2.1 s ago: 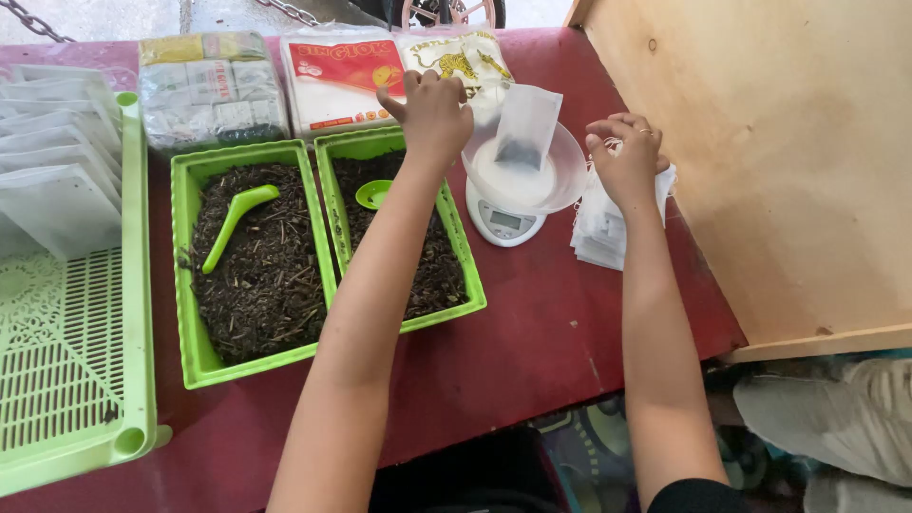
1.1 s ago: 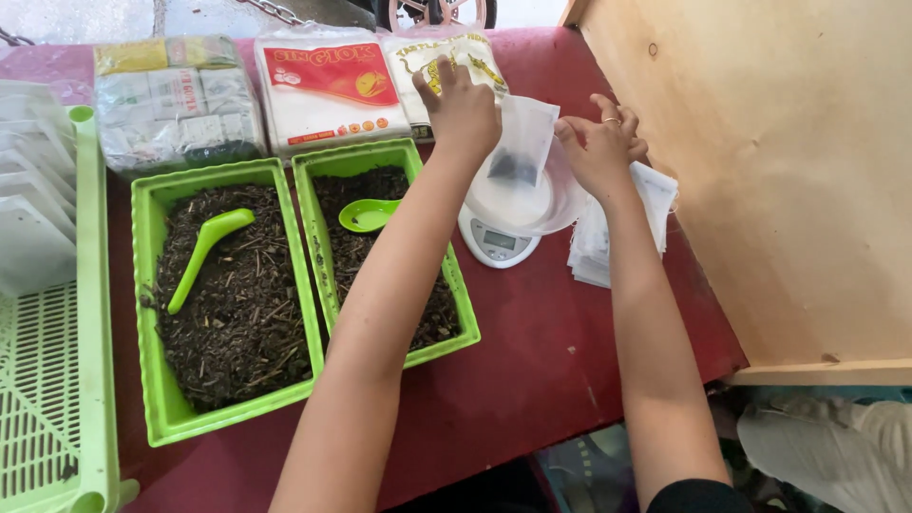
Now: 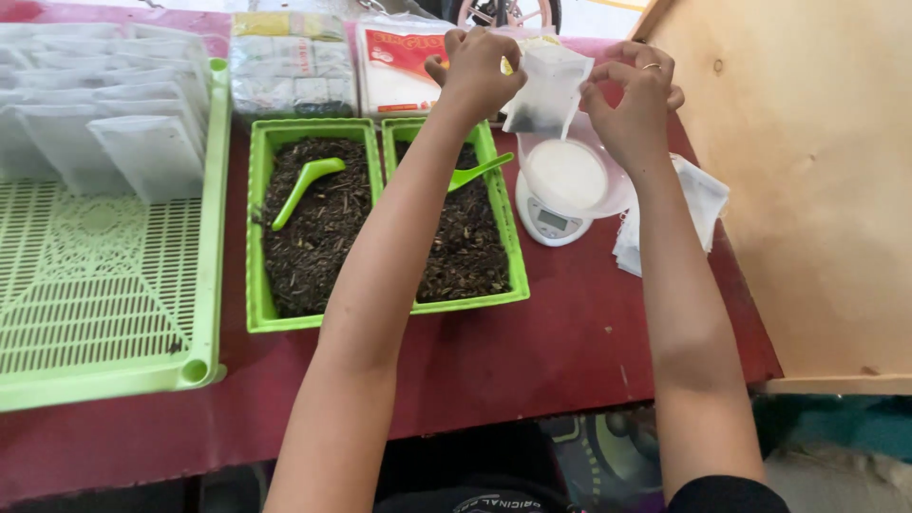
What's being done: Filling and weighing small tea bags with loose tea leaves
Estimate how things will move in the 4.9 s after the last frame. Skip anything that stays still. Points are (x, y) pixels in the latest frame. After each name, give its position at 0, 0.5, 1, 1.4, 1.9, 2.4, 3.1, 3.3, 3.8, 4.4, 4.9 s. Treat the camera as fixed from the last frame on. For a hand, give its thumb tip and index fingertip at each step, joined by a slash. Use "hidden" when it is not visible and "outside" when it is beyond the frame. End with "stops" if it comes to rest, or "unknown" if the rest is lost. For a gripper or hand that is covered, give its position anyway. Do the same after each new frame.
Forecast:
filled white tea bag: (547, 90) (322, 74) (54, 126) outside stops
white drawstring tea bag: (698, 200) (698, 200) (698, 200) (698, 200) (698, 200) (698, 200) (698, 200) (698, 200) (678, 191) (673, 189) (584, 155)
left hand: (518, 75)/(520, 74) (288, 56)/(287, 58) (4, 109)/(13, 112) outside outside (85, 73)/(84, 54) (579, 117)/(584, 120) (640, 149)/(645, 156) (655, 206)/(657, 201) (654, 206)/(658, 174) (594, 88)/(592, 121)
right hand: (583, 89)/(581, 91) (362, 65)/(366, 68) (93, 110)/(100, 106) (39, 139)/(41, 142) (81, 134)/(56, 109) (227, 89)/(218, 81) (618, 119)/(609, 114) (689, 157)/(679, 148) (683, 202)/(689, 191) (696, 186)/(690, 183) (596, 108)/(591, 109)

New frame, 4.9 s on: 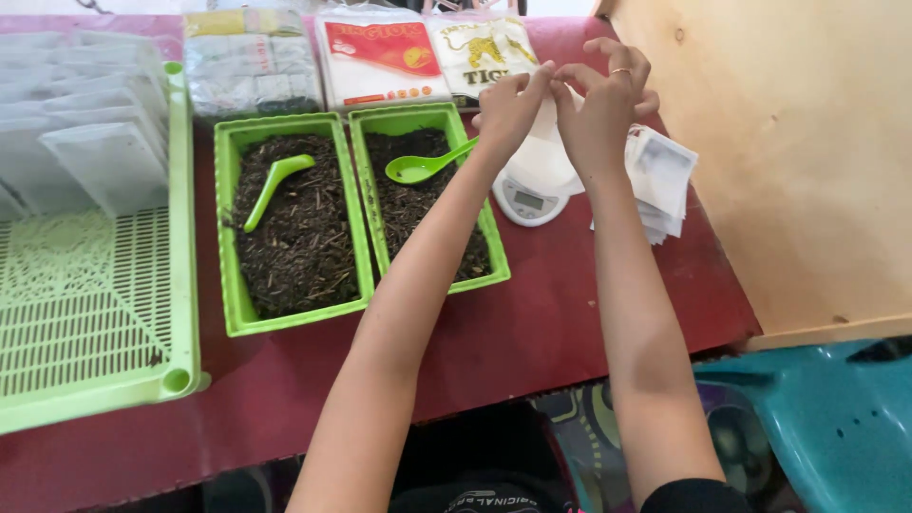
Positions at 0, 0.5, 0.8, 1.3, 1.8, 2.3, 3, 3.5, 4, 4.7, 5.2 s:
white drawstring tea bag: (547, 131) (375, 106) (346, 146) (352, 151) (348, 179) (326, 158) (353, 167) (343, 136) (347, 145) (348, 156) (332, 148)
left hand: (550, 62)/(553, 97) (372, 78)/(380, 84) (356, 123)/(361, 129) (324, 137)/(318, 119) (347, 152)/(338, 153) (321, 126)/(328, 132) (344, 137)/(345, 150) (398, 169)/(330, 114) (361, 143)/(340, 140) (343, 129)/(323, 137) (339, 119)/(335, 125)
right hand: (554, 83)/(549, 84) (388, 78)/(383, 55) (372, 113)/(357, 94) (370, 136)/(381, 144) (336, 151)/(350, 159) (368, 85)/(347, 115) (373, 136)/(370, 127) (387, 121)/(374, 110) (390, 124)/(380, 119) (379, 123)/(377, 115) (373, 122)/(369, 111)

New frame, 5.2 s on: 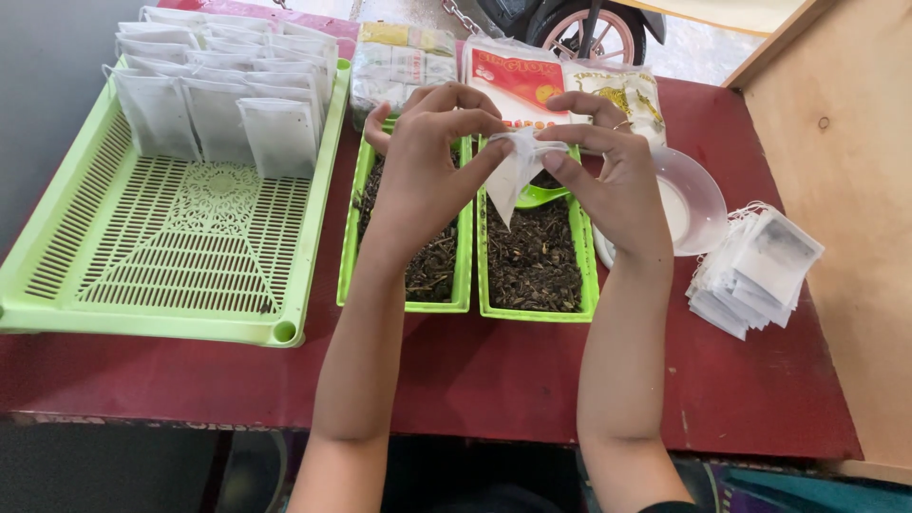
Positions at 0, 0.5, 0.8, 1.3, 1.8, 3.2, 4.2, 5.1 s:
white drawstring tea bag: (514, 168) (534, 139) (529, 150) (535, 157) (547, 160) (509, 176) stops
green plastic spoon: (542, 195) (542, 195) (542, 195) (542, 195) (542, 195) hidden (544, 225) (570, 231)
left hand: (517, 143)/(508, 147) (520, 136)/(510, 144) (510, 130)/(500, 137) (566, 191)/(544, 115) (523, 244)/(513, 118) (460, 185)/(467, 174) (455, 187)/(460, 188) (458, 186)/(462, 190)
right hand: (541, 152)/(536, 141) (545, 151)/(546, 132) (544, 143)/(550, 141) (564, 134)/(560, 125) (589, 140)/(587, 110) (559, 178)/(556, 166) (560, 215)/(559, 212) (592, 216)/(590, 216)

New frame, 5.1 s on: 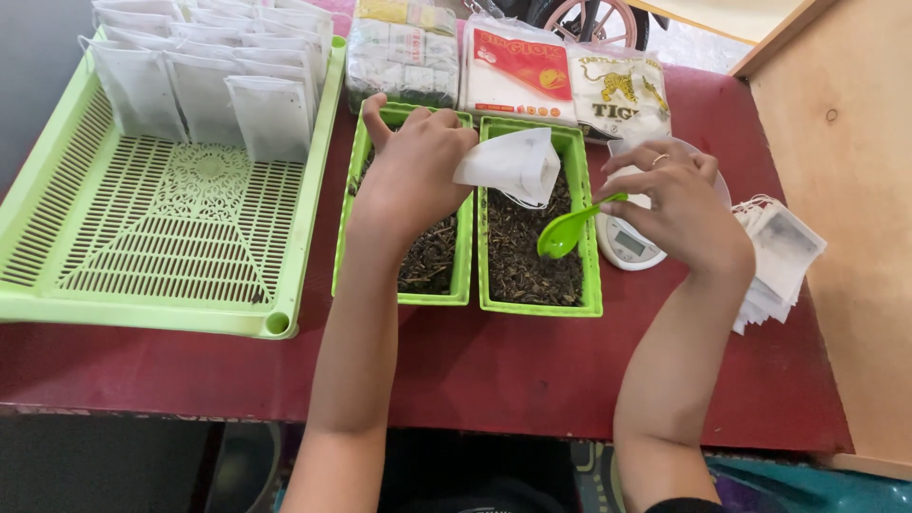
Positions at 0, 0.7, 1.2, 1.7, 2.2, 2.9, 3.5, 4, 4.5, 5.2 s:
white drawstring tea bag: (513, 165) (513, 169) (509, 170) (489, 176) (518, 172) (517, 157) (491, 155) (512, 144) (555, 139) (583, 94)
green plastic spoon: (576, 224) (531, 208) (571, 195) (608, 163) (609, 150) (598, 138) (580, 175) (542, 216) (550, 217) (550, 217)
left hand: (459, 175)/(464, 178) (464, 175)/(468, 163) (460, 175)/(463, 168) (437, 191)/(433, 191) (489, 213)/(472, 192) (507, 204)/(479, 190) (464, 194)/(447, 187) (483, 183)/(471, 171) (532, 215)/(512, 165) (531, 164)/(520, 156)
right hand: (597, 208)/(595, 208) (559, 180)/(559, 170) (588, 182)/(588, 174) (658, 140)/(656, 143) (656, 132)/(646, 130) (650, 159)/(642, 138) (616, 150)/(619, 152) (589, 189)/(598, 192) (563, 159)/(568, 139) (585, 158)/(591, 140)

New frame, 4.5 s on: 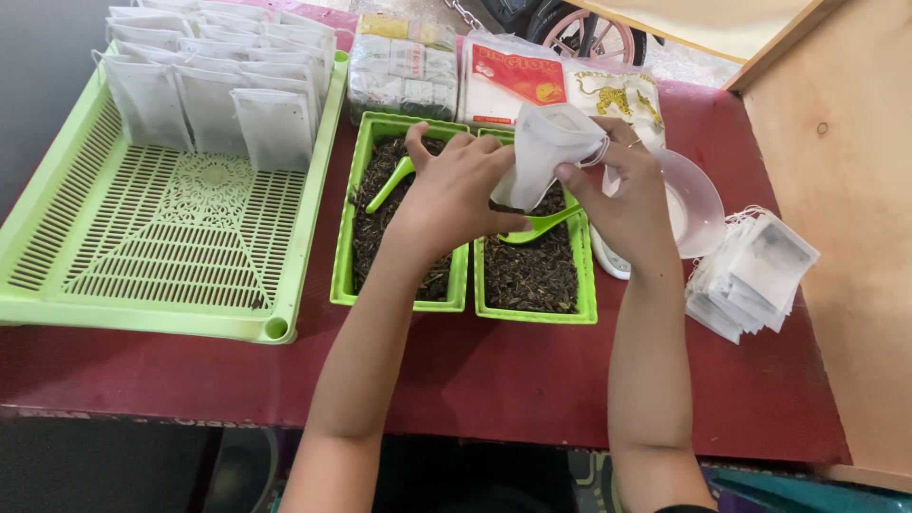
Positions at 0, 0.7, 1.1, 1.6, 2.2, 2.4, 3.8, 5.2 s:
white drawstring tea bag: (547, 151) (572, 108) (580, 119) (563, 141) (572, 133) (564, 123) (533, 191) (551, 190)
left hand: (526, 224)/(506, 175) (523, 174)/(512, 166) (532, 183)/(528, 181) (546, 194)/(545, 167) (540, 195)/(533, 173) (535, 175)/(526, 168) (524, 153)/(519, 161) (528, 235)/(521, 199)
right hand: (554, 169)/(559, 151) (575, 169)/(581, 151) (572, 172)/(584, 166) (566, 190)/(572, 175) (558, 187)/(562, 175) (549, 189)/(556, 171) (565, 176)/(551, 164) (594, 176)/(599, 162)

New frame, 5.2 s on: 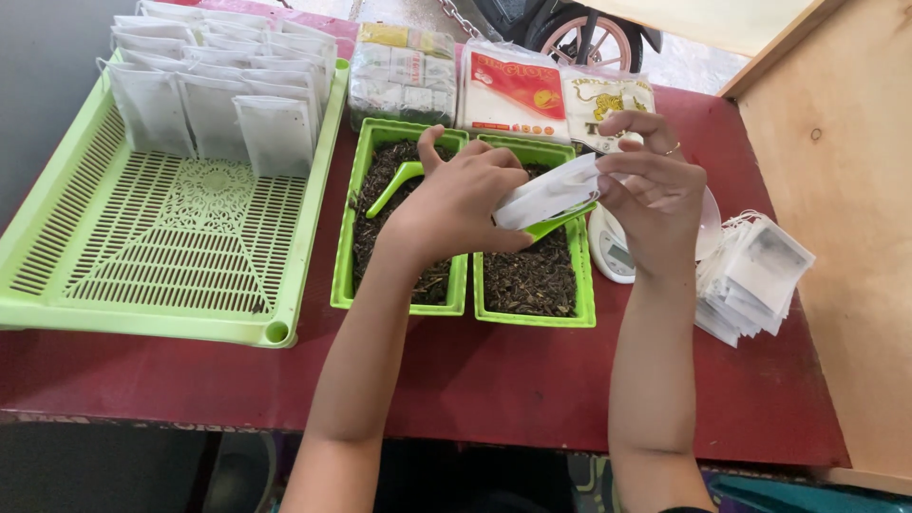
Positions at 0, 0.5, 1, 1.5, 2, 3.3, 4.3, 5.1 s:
white drawstring tea bag: (549, 194) (530, 174) (522, 174) (518, 172) (517, 173) (487, 183) (519, 194) (516, 175)
green plastic spoon: (550, 225) (537, 228) (528, 221) (514, 220) hidden (581, 186) (598, 163) (587, 151)
left hand: (526, 238)/(520, 203) (483, 211)/(472, 193) (484, 205)/(472, 184) (476, 204)/(469, 184) (478, 201)/(467, 185) (442, 207)/(436, 199) (484, 230)/(466, 224) (501, 223)/(477, 210)
right hand: (590, 180)/(596, 166) (573, 211)/(580, 200) (562, 210)/(576, 203) (561, 203)/(554, 193) (571, 176)/(568, 172) (623, 154)/(622, 160) (646, 134)/(642, 141) (640, 162)/(629, 149)

